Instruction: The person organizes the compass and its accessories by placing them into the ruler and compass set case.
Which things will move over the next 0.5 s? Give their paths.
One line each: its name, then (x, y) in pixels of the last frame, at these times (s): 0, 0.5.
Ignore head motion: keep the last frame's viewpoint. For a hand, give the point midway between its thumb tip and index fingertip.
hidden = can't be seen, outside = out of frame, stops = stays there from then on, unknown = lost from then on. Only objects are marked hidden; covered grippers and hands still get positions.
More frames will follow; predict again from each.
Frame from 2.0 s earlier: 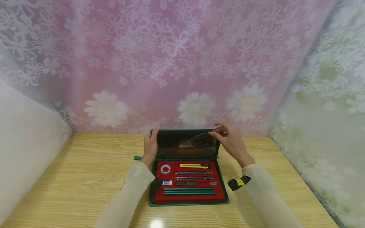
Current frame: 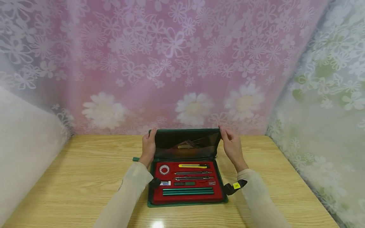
right hand: (224, 127) (225, 136)

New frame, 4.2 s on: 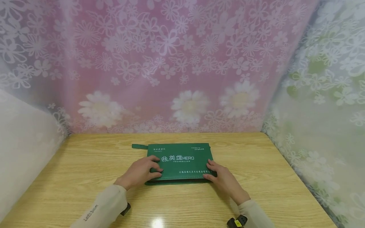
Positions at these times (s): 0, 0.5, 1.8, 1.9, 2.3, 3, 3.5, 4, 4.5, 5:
left hand: (166, 175) (176, 164) unknown
right hand: (209, 169) (209, 169) (212, 146) (212, 146) (213, 149) (216, 150) (219, 159) (223, 170) (223, 181) (217, 187)

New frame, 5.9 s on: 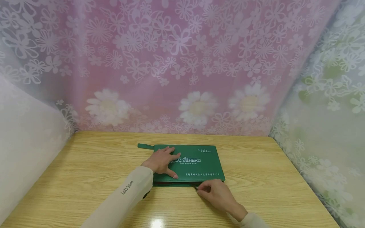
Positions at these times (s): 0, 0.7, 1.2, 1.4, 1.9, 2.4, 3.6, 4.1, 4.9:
right hand: (200, 192) (201, 179) (200, 158) stops

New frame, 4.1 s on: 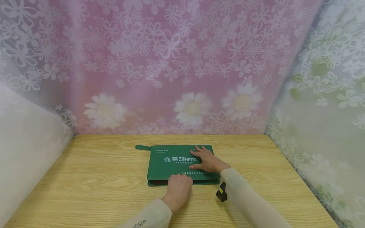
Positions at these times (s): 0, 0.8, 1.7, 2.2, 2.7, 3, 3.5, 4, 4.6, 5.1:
left hand: (190, 186) (190, 187) (183, 186) (160, 184) (148, 182) (147, 175) (150, 160) (152, 154) (152, 152) (170, 147)

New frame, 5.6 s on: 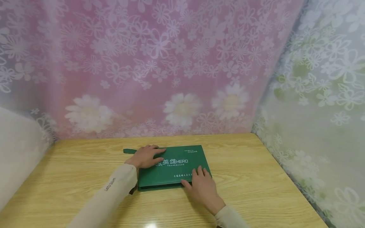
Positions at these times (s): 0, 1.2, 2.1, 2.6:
left hand: (168, 154) (160, 170) (162, 180) (163, 181)
right hand: (193, 175) (185, 163) unknown

